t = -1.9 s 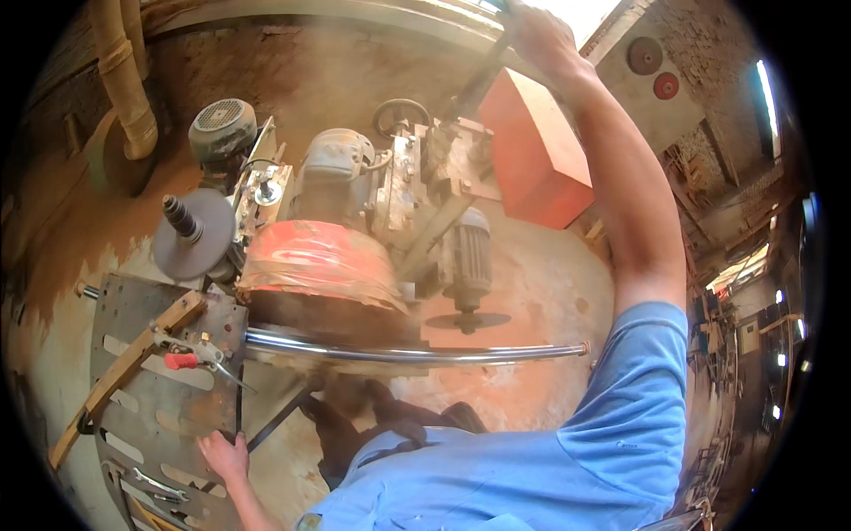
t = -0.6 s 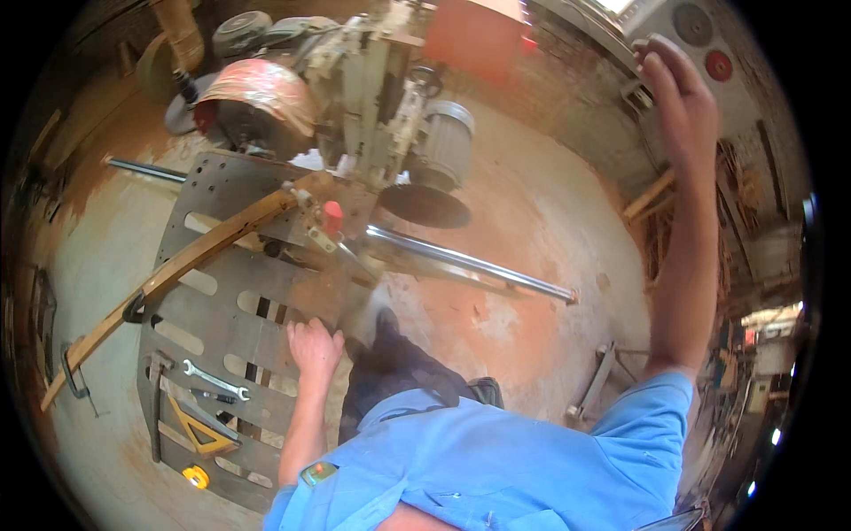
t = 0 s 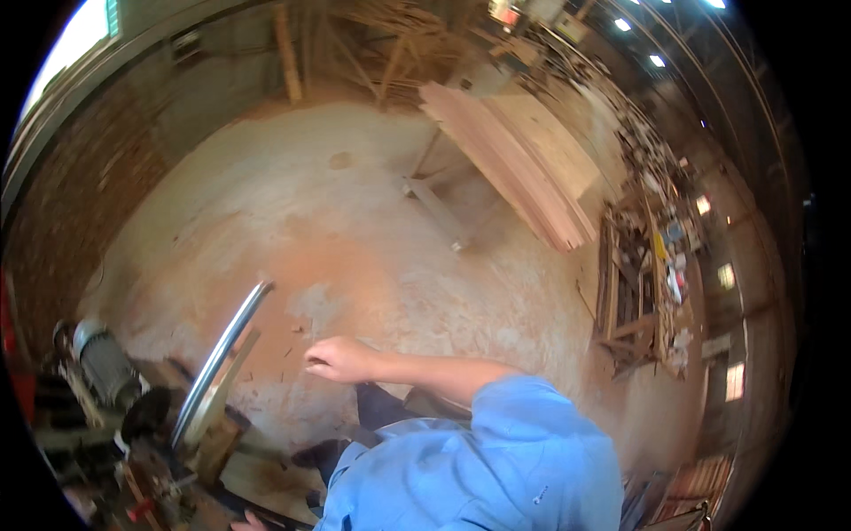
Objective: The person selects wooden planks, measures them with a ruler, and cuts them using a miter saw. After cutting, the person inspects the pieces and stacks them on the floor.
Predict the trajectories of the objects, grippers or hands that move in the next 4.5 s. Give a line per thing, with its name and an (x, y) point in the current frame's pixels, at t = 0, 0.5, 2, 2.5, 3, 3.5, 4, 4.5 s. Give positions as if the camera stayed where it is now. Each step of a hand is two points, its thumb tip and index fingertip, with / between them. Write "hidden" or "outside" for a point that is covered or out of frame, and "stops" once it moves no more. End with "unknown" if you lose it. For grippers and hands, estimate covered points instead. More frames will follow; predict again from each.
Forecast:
long reddish wooden plank: (503, 153) (503, 153) (545, 152) (557, 177) (525, 205) (482, 299) (465, 421) (494, 440)
slotted metal sliding table: (146, 511) hidden hidden hidden outside stops
left hand: (248, 502)/(241, 514) (327, 379)/(315, 385) (537, 155)/(531, 165) (568, 153)/(568, 157) (580, 178)/(586, 178) (585, 283)/(587, 260) (556, 472)/(544, 459) (565, 503)/(549, 500)
right hand: (311, 371)/(310, 362) (504, 277)/(502, 278) (612, 219)/(606, 225) (639, 246)/(637, 251) (634, 252)/(626, 250) (619, 234)/(609, 232) (555, 270)/(543, 271) (521, 311)/(507, 320)

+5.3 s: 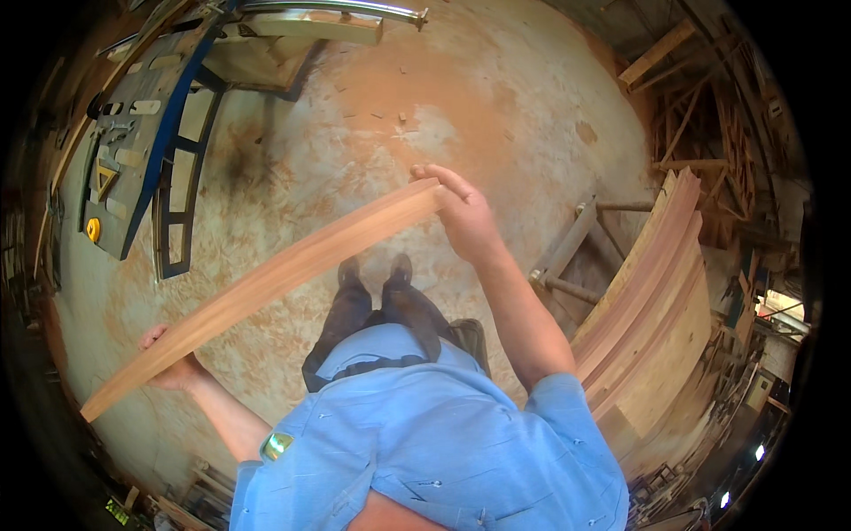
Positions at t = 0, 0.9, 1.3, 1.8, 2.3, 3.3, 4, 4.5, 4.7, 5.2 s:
long reddish wooden plank: (263, 285) (299, 291) (259, 300) (210, 329) (180, 351) (167, 344) (168, 350) (60, 382) (58, 323) (135, 257)
left hand: (136, 374)/(143, 350) (159, 381)/(165, 357) (147, 370)/(154, 347) (130, 392)/(132, 360) (117, 401)/(118, 364) (103, 382)/(103, 357) (109, 381)/(116, 361) (76, 399)/(82, 371) (96, 370)/(89, 349) (146, 296)/(159, 293)
right hand: (439, 183)/(420, 173) (488, 186)/(462, 181) (483, 189)/(461, 172) (471, 186)/(452, 167) (477, 194)/(457, 175) (466, 205)/(442, 230) (455, 217)/(436, 243) (436, 240)/(433, 245) (393, 229)/(394, 208) (127, 257)/(106, 237)

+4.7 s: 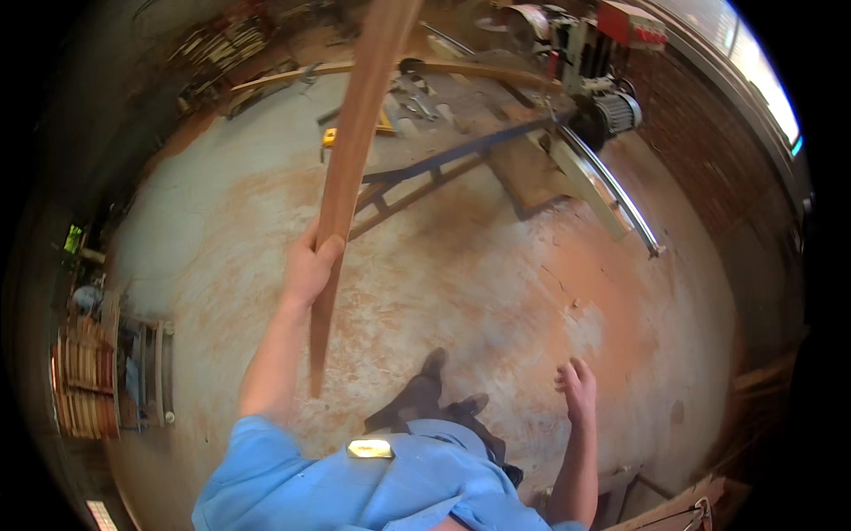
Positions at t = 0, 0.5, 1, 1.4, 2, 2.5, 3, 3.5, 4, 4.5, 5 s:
long reddish wooden plank: (346, 179) (411, 224) (399, 142) (447, 76) (441, 24) (452, 23) (440, 29) (428, 30) (426, 30) (432, 29) (470, 33)
left hand: (339, 239)/(337, 221) (387, 249)/(385, 256) (370, 169)/(368, 166) (422, 93)/(416, 91) (425, 27)/(428, 24) (444, 22)/(451, 22) (446, 30)/(451, 31) (448, 29)/(452, 31) (451, 30)/(451, 29) (452, 31)/(450, 32) (466, 35)/(466, 34)
right hand: (566, 367)/(569, 357) (419, 221)/(416, 193) (407, 144)/(412, 127) (456, 76)/(457, 64) (457, 29)/(461, 21) (471, 31)/(477, 27) (472, 34)/(477, 29) (473, 34)/(478, 29) (471, 33)/(475, 28) (469, 32)/(474, 28) (482, 41)/(492, 37)

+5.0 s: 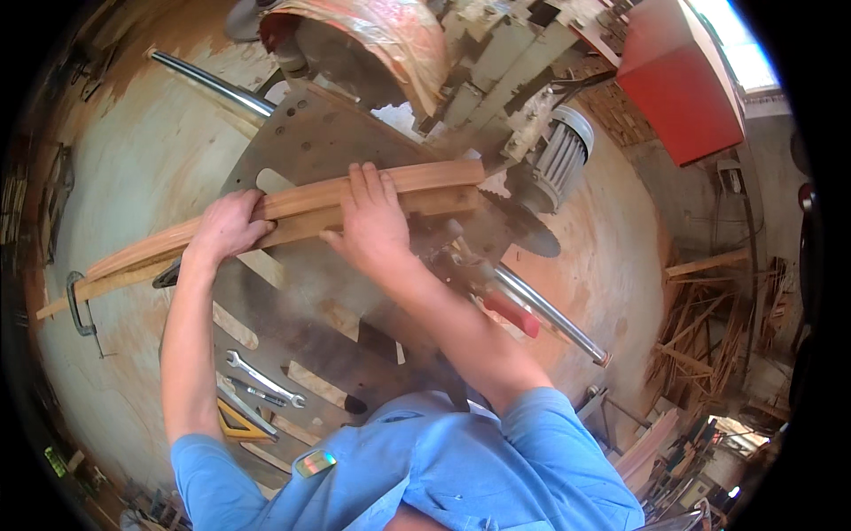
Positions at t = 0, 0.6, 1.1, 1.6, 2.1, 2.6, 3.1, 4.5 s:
long reddish wooden plank: (277, 204) (316, 206) (331, 204) (346, 202) (338, 202) (340, 201) (307, 185) (211, 138)
slotted metal sliding table: (332, 285) (332, 285) (332, 285) (332, 285) (332, 285) (332, 285) (312, 277) (279, 252)
left hand: (273, 228)/(264, 196) (362, 227)/(365, 168) (399, 231)/(393, 172) (407, 227)/(398, 171) (411, 223)/(400, 166) (414, 222)/(402, 167) (388, 207)/(373, 151) (291, 152)/(277, 105)
right hand: (330, 229)/(350, 182) (383, 225)/(395, 183) (504, 331)/(491, 330) (516, 187)/(513, 173) (512, 187)/(510, 170) (509, 323)/(500, 320) (437, 302)/(428, 296) (339, 255)/(332, 258)

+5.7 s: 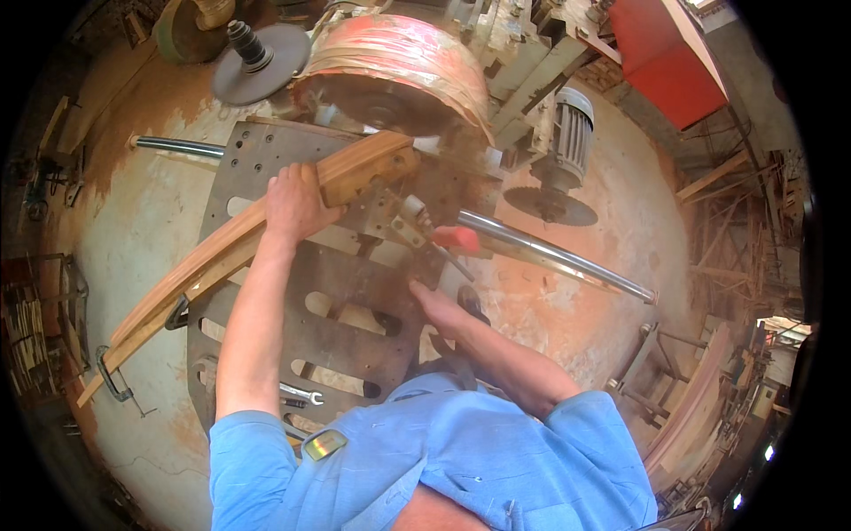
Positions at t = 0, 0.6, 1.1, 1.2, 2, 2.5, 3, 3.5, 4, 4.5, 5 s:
long reddish wooden plank: (255, 216) (207, 206) (175, 187) (171, 181) (135, 164) (129, 163) (116, 167) (98, 176) (85, 174) (77, 171) (48, 191)
slotted metal sliding table: (326, 281) (277, 269) (235, 250) (229, 242) (182, 222) (178, 222) (163, 218) (142, 222) (125, 218) (121, 211) (112, 240)
left hand: (338, 208)/(310, 168) (282, 194)/(257, 163) (236, 178)/(218, 143) (232, 174)/(213, 139) (179, 160)/(165, 132) (171, 157)/(158, 130) (156, 158)/(144, 133) (132, 162)/(123, 140) (113, 161)/(106, 140) (101, 147)/(98, 140) (50, 200)/(41, 185)
right hand: (411, 282)/(403, 286) (357, 268)/(356, 269) (300, 245)/(309, 248) (295, 239)/(304, 240) (222, 215)/(230, 227) (217, 213)/(226, 220) (193, 209)/(203, 214) (161, 219)/(176, 226) (136, 214)/(154, 225) (129, 211)/(148, 220) (126, 225)/(151, 239)

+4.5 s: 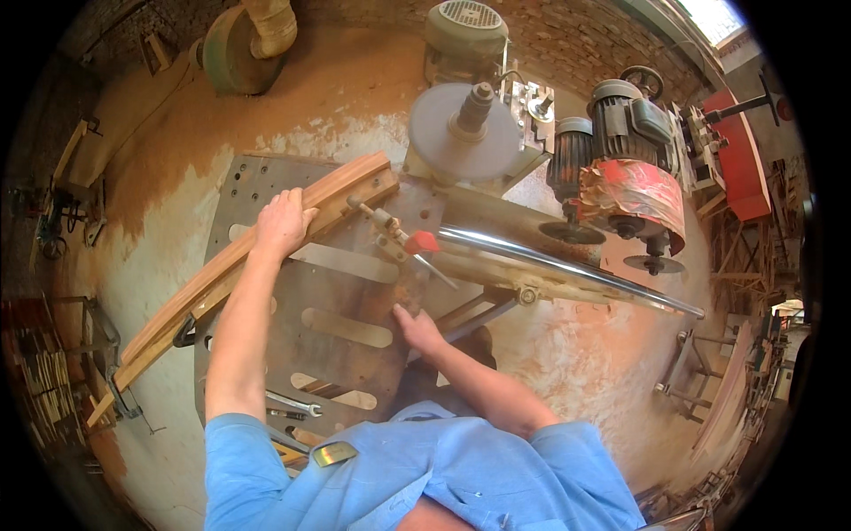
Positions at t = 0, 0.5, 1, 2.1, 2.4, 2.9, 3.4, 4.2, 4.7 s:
long reddish wooden plank: (250, 239) (260, 290) (394, 438) (410, 484) outside (502, 518) (549, 520) (619, 508) (631, 497)
slotted metal sliding table: (319, 295) (316, 333) (350, 395) (350, 395) (350, 395) (395, 374) (515, 397) (632, 419) (683, 435)
left hand: (312, 211)/(297, 197) (259, 304)/(236, 279) (360, 431)/(373, 434) (379, 508)/(396, 475) outside outside outside outside outside
right hand: (395, 306)/(402, 311) (406, 326)/(416, 332) (491, 409)/(438, 438) (551, 465)/(549, 439) (478, 395)/(475, 372) (467, 356)/(449, 354) (567, 372)/(551, 372) (659, 379)/(649, 381) (685, 438)/(681, 426)

